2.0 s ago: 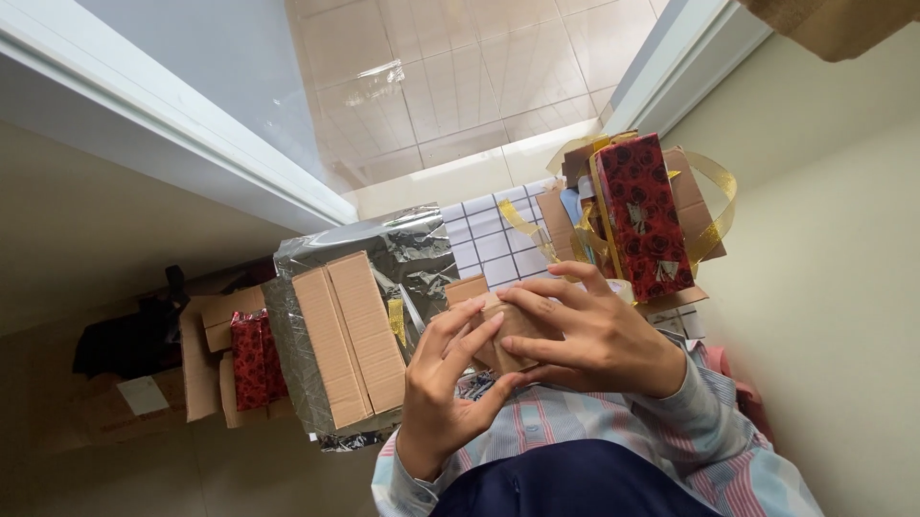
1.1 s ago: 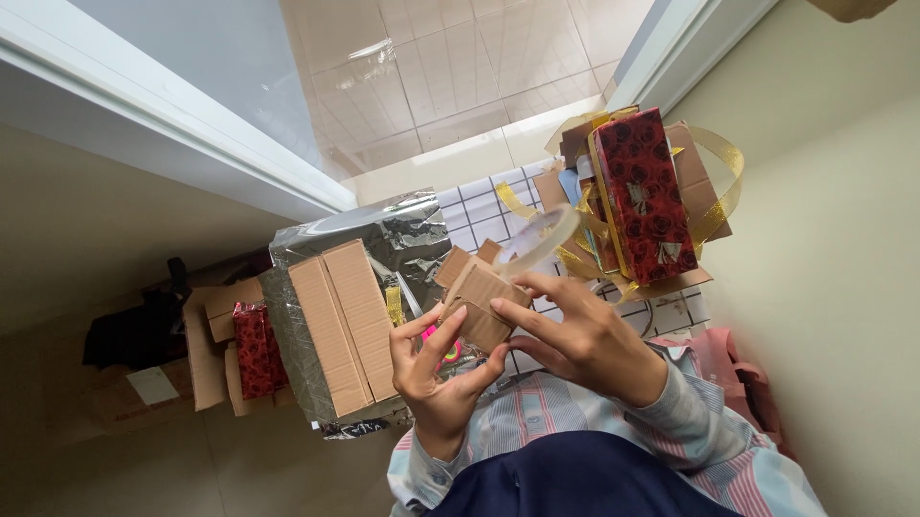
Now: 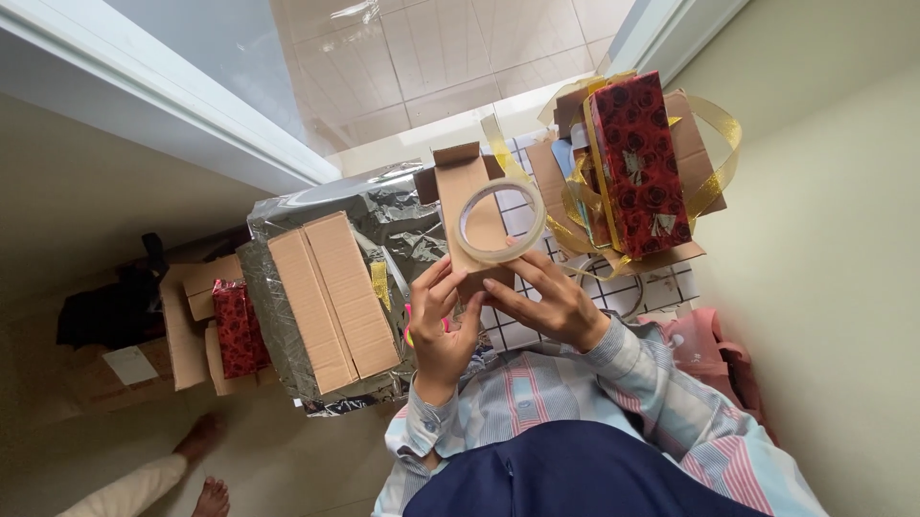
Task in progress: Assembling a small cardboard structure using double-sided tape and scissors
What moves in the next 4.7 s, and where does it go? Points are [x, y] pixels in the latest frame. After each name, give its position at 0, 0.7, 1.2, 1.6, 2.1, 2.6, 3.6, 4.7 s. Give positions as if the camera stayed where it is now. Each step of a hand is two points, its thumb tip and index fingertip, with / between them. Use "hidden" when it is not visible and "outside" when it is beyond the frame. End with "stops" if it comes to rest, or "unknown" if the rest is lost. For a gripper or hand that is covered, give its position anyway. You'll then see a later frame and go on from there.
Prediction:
small open-ended cardboard box: [471, 223] [472, 218] [473, 217] [473, 214] [466, 210] [469, 207] [466, 204] [465, 199]
roll of double-sided tape: [500, 221] [487, 252] [487, 255] [490, 265] [493, 257] [492, 252] [477, 232] [474, 224]
left hand: [482, 292]/[464, 269] [492, 296]/[484, 295] [489, 294]/[472, 293] [489, 289]/[456, 252] [486, 285]/[456, 247] [480, 278]/[461, 241] stops
right hand: [493, 292]/[485, 285] [507, 295]/[515, 284] [511, 279]/[522, 247] [502, 291]/[511, 278] [495, 291]/[502, 280] [497, 288]/[504, 273] [491, 272]/[494, 258] [484, 263]/[487, 258]

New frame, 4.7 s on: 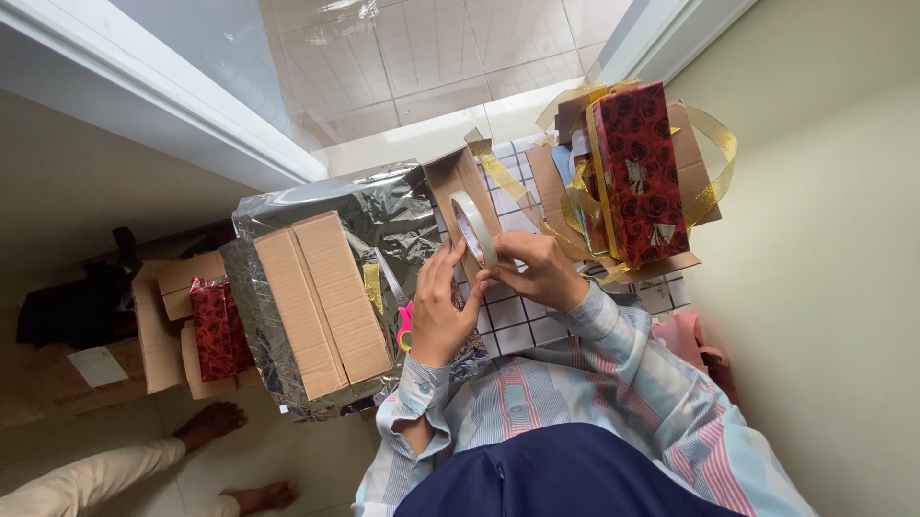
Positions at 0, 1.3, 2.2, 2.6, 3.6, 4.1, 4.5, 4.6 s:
small open-ended cardboard box: [464, 204] [469, 228] stops
pink-handled scissors: [402, 306] [402, 306] [394, 319] [394, 321] [451, 285] [556, 255] [561, 266] [553, 262]
left hand: [490, 283]/[463, 241] [471, 256]/[463, 230] [431, 327]/[392, 292] [422, 359]/[383, 327] [471, 337]/[428, 298] [514, 284]/[499, 265] [515, 257]/[505, 245] [514, 257]/[505, 247]
right hand: [483, 270]/[486, 265] [502, 260]/[512, 216] [444, 327]/[434, 300] [417, 350]/[404, 318] [496, 295]/[461, 273] [539, 300]/[534, 256] [539, 314]/[542, 269] [526, 309]/[537, 267]

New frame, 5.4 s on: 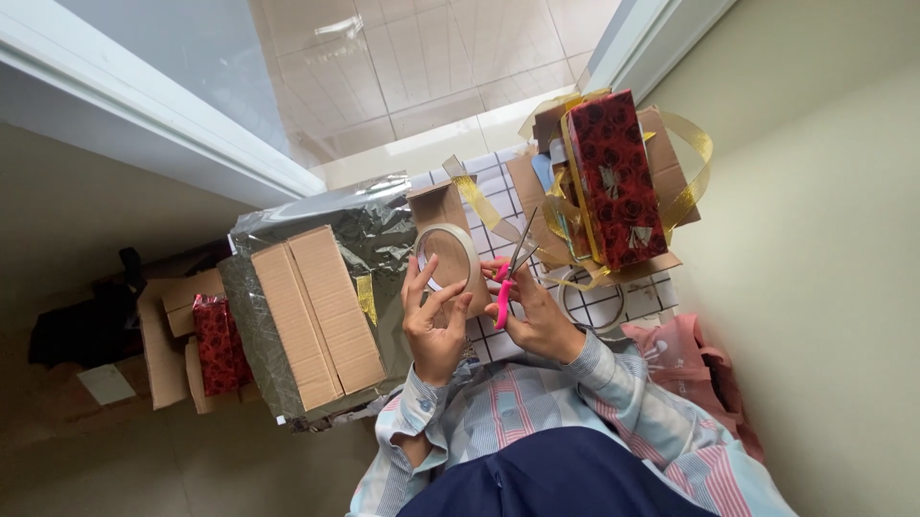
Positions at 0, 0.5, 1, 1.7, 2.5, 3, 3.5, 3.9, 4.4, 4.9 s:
roll of double-sided tape: [446, 260] [453, 276] [451, 270] [457, 280] [465, 275] [452, 268] [454, 257] stops
pink-handled scissors: [509, 277] [509, 284] [509, 285] [489, 290] [488, 282] [490, 284] [491, 281] [494, 278] [519, 280] [558, 292]
left hand: [468, 290]/[464, 283] [491, 315]/[477, 293] [476, 306]/[472, 299] [475, 321]/[471, 312] [475, 318]/[471, 298] [483, 307]/[484, 293] [481, 296]/[482, 283] [478, 295]/[483, 283] [475, 294]/[483, 282] [468, 296]/[481, 284]
right hand: [485, 305]/[491, 265] [489, 321]/[497, 284] [490, 317]/[489, 274] [490, 307]/[486, 270] [483, 299]/[483, 262] [483, 300]/[481, 265] [483, 298]/[482, 261] [480, 297]/[481, 260] [526, 321]/[516, 280] [603, 315]/[576, 284]

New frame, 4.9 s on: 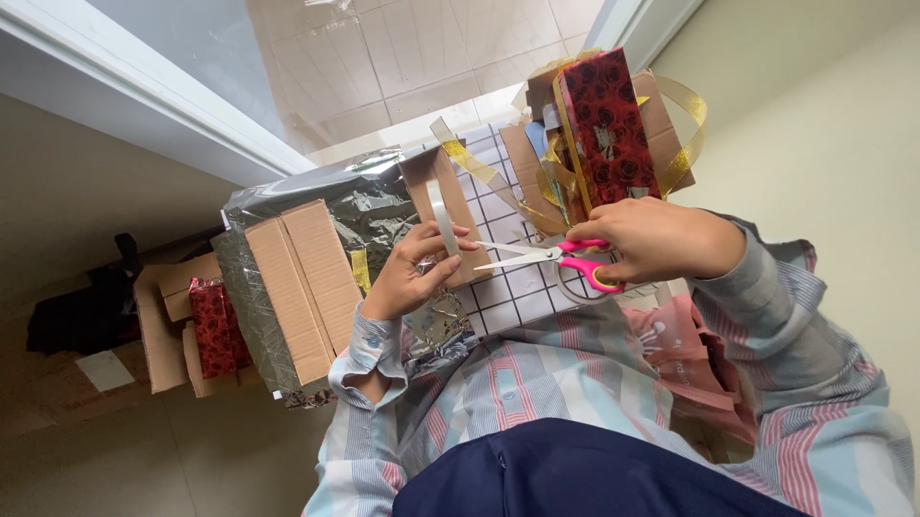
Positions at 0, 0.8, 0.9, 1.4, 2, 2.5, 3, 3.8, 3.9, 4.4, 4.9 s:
roll of double-sided tape: [443, 220] [444, 220] [445, 220] [445, 220] [441, 216] [326, 228] [305, 326] [330, 312] [329, 313] [332, 312] [327, 318]
pink-handled scissors: [552, 254] [517, 251] [516, 248] [513, 248] [517, 245] [483, 280] [377, 309] [361, 292] [360, 293] [356, 295] [341, 307]
left hand: [462, 259]/[475, 248] [462, 257]/[476, 246] [462, 257]/[478, 245] [461, 255]/[477, 246] [458, 248]/[475, 240] [366, 257]/[362, 248] [343, 334]/[324, 324] [350, 330]/[280, 323] [347, 331]/[273, 327] [348, 333]/[291, 325] [383, 333]/[357, 306]
right hand: [597, 275]/[570, 247] [563, 254]/[538, 243] [561, 252]/[536, 241] [557, 250]/[534, 240] [561, 245]/[539, 234] [523, 314]/[492, 282] [390, 352]/[374, 315] [375, 320]/[376, 306] [376, 317]/[376, 304] [370, 321]/[372, 310] [386, 327]/[369, 311]

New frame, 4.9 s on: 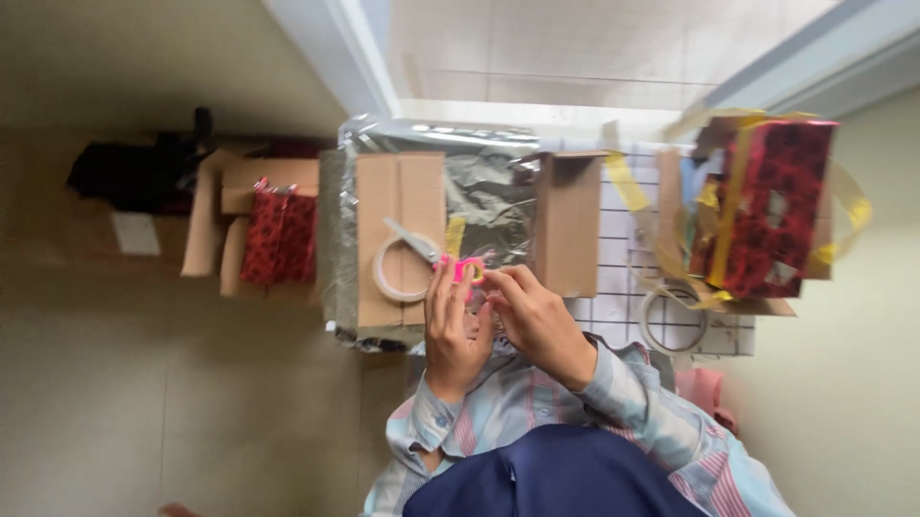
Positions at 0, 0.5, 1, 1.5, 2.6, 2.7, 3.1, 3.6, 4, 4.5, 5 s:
left hand: [489, 304]/[473, 268] [587, 303]/[582, 264] [570, 280]/[584, 253] [572, 276]/[583, 246] [573, 275]/[579, 246] [571, 276]/[577, 247] [571, 278]/[578, 247] [573, 273]/[580, 246] [581, 284]/[584, 246] stops
right hand: [490, 298]/[481, 277] [614, 287]/[610, 270] [593, 286]/[593, 280] [589, 281]/[590, 287] [589, 309]/[587, 317] [593, 307]/[590, 318] [597, 284]/[593, 294] [592, 269]/[592, 277] [591, 266]/[590, 272] stops

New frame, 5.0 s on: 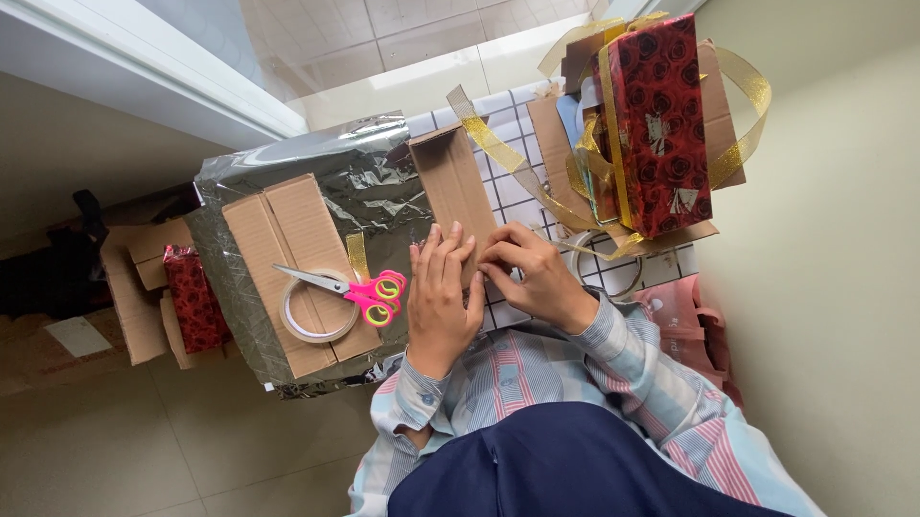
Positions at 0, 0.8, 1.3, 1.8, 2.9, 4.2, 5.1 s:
small open-ended cardboard box: [454, 201] [457, 201] [459, 201] [458, 200] [462, 213] [487, 280] [480, 265]
left hand: [480, 274]/[471, 241] [483, 273]/[472, 241] [478, 262]/[470, 241] [475, 255]/[470, 245] [478, 292]/[468, 250] [485, 279]/[472, 253] [481, 264]/[476, 224]
right hand: [487, 260]/[484, 265] [487, 256]/[488, 230] [485, 260]/[493, 216] [485, 253]/[494, 210] [492, 290]/[482, 254] [496, 262]/[485, 235] [479, 265]/[470, 223]

